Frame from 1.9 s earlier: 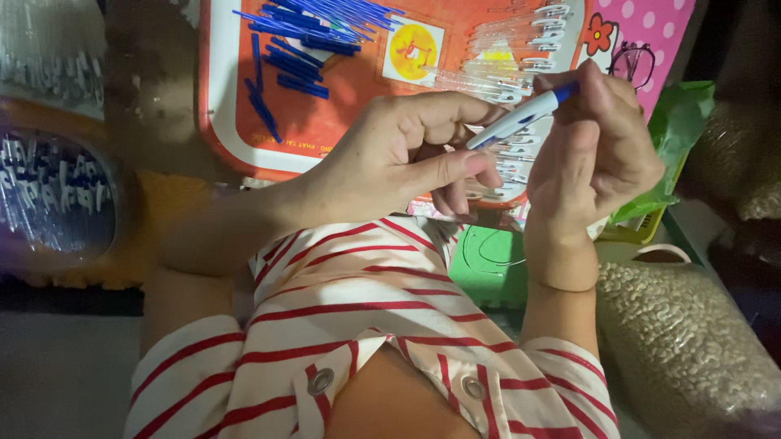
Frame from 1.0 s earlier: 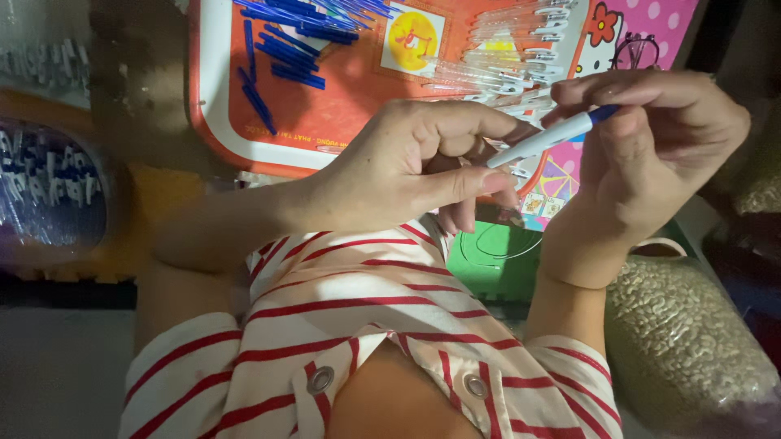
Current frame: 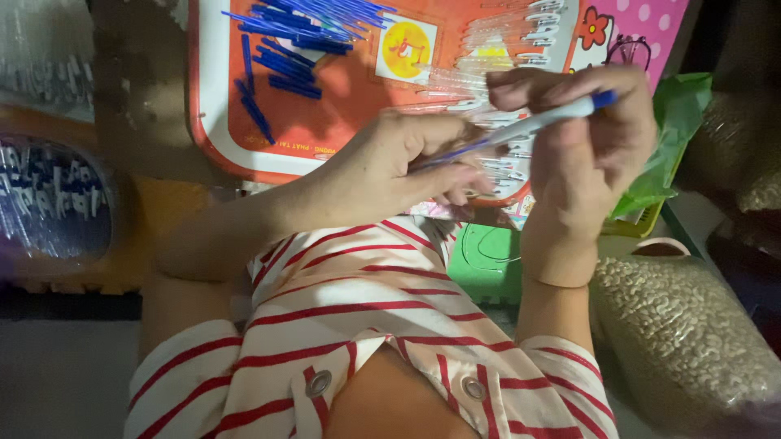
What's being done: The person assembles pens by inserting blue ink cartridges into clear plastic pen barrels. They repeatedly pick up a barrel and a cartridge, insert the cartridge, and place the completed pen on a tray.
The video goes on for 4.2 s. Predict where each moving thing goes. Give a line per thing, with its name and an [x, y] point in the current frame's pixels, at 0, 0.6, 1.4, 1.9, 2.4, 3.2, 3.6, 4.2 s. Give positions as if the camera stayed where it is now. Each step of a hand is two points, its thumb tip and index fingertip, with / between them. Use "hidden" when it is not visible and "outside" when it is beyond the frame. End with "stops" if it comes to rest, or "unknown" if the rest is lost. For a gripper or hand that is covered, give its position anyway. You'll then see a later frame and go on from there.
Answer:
white and clear pen with blue button: [512, 130] [525, 98] [482, 117] [486, 126] [483, 135] [475, 141] hidden hidden
left hand: [477, 172]/[503, 154] [438, 181]/[447, 165] [434, 185]/[440, 172] [429, 187]/[431, 174] [427, 201]/[438, 187] [420, 209]/[425, 196] [71, 110]/[61, 92] [55, 252]/[51, 260]
right hand: [568, 117]/[561, 98] [580, 58]/[520, 128] [507, 90]/[468, 69] [541, 65]/[477, 115] [474, 103]/[458, 74] [444, 148]/[453, 65] [531, 117]/[541, 47] [484, 133]/[475, 112]

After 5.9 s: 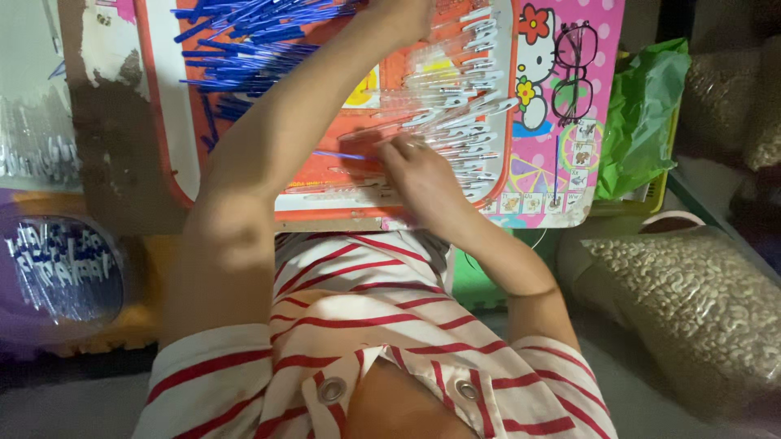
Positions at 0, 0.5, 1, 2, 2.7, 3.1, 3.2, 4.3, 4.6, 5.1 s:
blue ink cartridge: [345, 156] [542, 159] [454, 185] [443, 209] [424, 197] [473, 184] [483, 183] [508, 169] [524, 171] [529, 169]
right hand: [385, 162]/[379, 154] [496, 176]/[490, 170] [468, 192]/[458, 179] [492, 212]/[479, 193] [455, 187]/[444, 182] [498, 179]/[492, 168] [505, 179]/[500, 168] [532, 167]/[526, 154] [544, 171]/[541, 160] [579, 171]/[575, 152]

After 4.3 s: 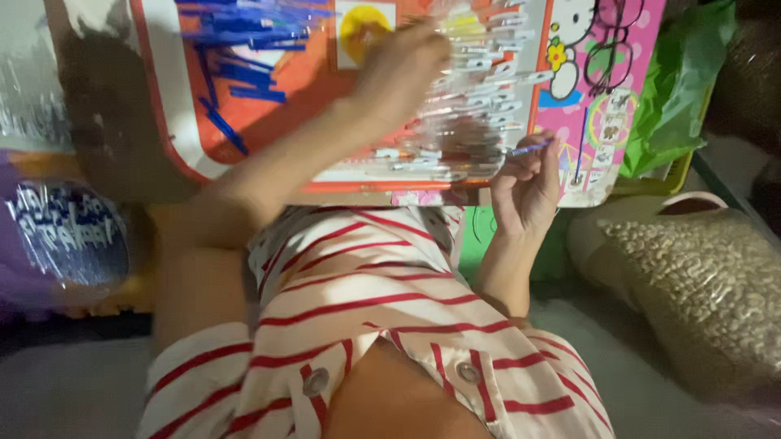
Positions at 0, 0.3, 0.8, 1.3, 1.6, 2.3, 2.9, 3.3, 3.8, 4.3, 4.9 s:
blue ink cartridge: [528, 149] [545, 152] [552, 151] [536, 153] [530, 146] hidden hidden hidden hidden hidden hidden
clear pen barrel with white clip: hidden hidden [419, 135] [415, 148] [426, 154] [397, 171] [355, 193] [337, 187] [333, 184] [288, 151] [391, 128]
blue pen plunger: hidden hidden hidden hidden hidden hidden hidden hidden hidden [361, 150] [485, 108]
left hand: [434, 60]/[439, 73] [481, 79]/[489, 81] [400, 138]/[404, 128] [390, 141]/[391, 143] [395, 160]/[404, 161] [397, 176]/[406, 161] [361, 201]/[363, 182] [337, 198]/[336, 177] [333, 195]/[333, 174] [334, 154]/[316, 127] [424, 149]/[431, 131]
right hand: [554, 148]/[550, 133] [568, 153]/[565, 140] [607, 155]/[605, 133] [590, 153]/[587, 136] [587, 143]/[584, 125] [439, 161]/[451, 144] [457, 91]/[451, 83] [315, 15]/outside outside [368, 157]/[359, 141] [516, 115]/[507, 95]

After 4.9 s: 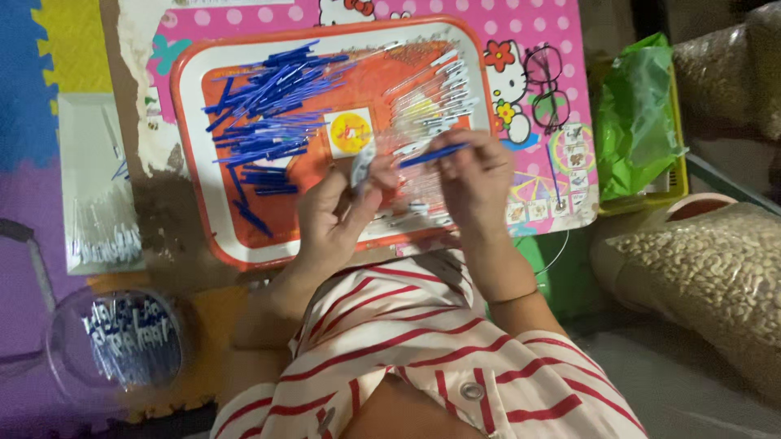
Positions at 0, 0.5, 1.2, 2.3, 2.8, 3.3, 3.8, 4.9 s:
clear pen barrel with white clip: [358, 179] [392, 186] [420, 202] [418, 195] [421, 192] [416, 191] [428, 192] [418, 167]
blue pen plunger: [433, 155] [473, 156] [478, 169] [464, 152] [465, 151] [459, 146] [481, 153] [460, 128]
left hand: [384, 188]/[388, 176] [404, 194]/[417, 201] [425, 212]/[421, 218] [427, 215]/[453, 196] [423, 212]/[457, 191] [422, 205]/[443, 209] [425, 212]/[452, 203] [423, 207]/[400, 209]
right hand: [456, 154]/[448, 142] [509, 151]/[500, 138] [478, 158]/[489, 149] [465, 147]/[468, 131] [461, 149]/[472, 130] [447, 143]/[474, 133] [478, 150]/[485, 139] [427, 153]/[409, 154]

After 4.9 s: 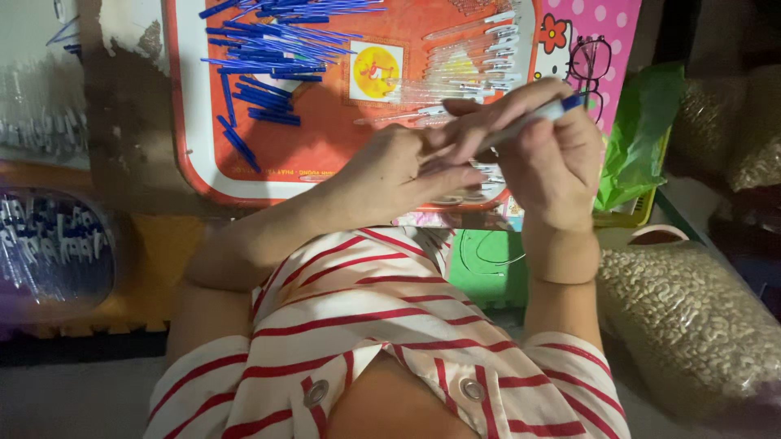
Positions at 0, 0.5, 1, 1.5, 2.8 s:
clear pen barrel with white clip: [498, 135] [505, 107] [499, 122] [481, 127] hidden
blue pen plunger: [571, 102] [559, 74] [556, 85] [544, 86] hidden
left hand: [478, 182]/[447, 177] [451, 157]/[440, 181] [446, 173]/[443, 175] [439, 170]/[424, 190] [27, 108]/[7, 101]
right hand: [540, 123]/[501, 117] [565, 61]/[514, 103] [469, 115]/[488, 64] [565, 66]/[480, 89] [590, 151]/[593, 100]

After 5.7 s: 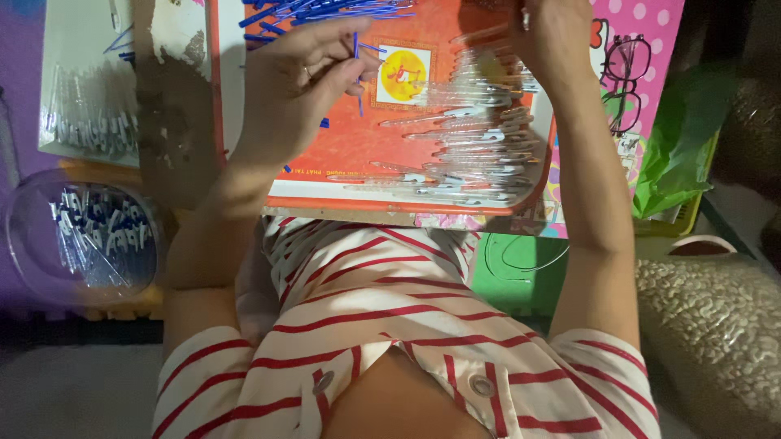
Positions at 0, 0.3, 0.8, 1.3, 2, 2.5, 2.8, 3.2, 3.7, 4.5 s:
blue ink cartridge: [358, 73] [354, 85] [448, 111] [576, 138] [522, 186] [525, 174] [515, 178] [494, 183] [522, 178] [558, 170]
left hand: [357, 60]/[367, 27] [343, 71]/[336, 43] [420, 162]/[406, 135] [417, 191]/[421, 175] [424, 192]/[428, 183] [423, 187]/[429, 181] [433, 192]/[436, 184] [439, 191]/[440, 188] [431, 134]/[429, 140] [437, 163]/[444, 158]
right hand: outside/[530, 7] [461, 120]/[466, 119] [428, 176]/[433, 164] [537, 159]/[579, 107] [477, 196]/[475, 185] [501, 182]/[494, 170] [470, 189]/[469, 179] [504, 188]/[494, 172] [655, 192]/[662, 182] [577, 171]/[577, 158]

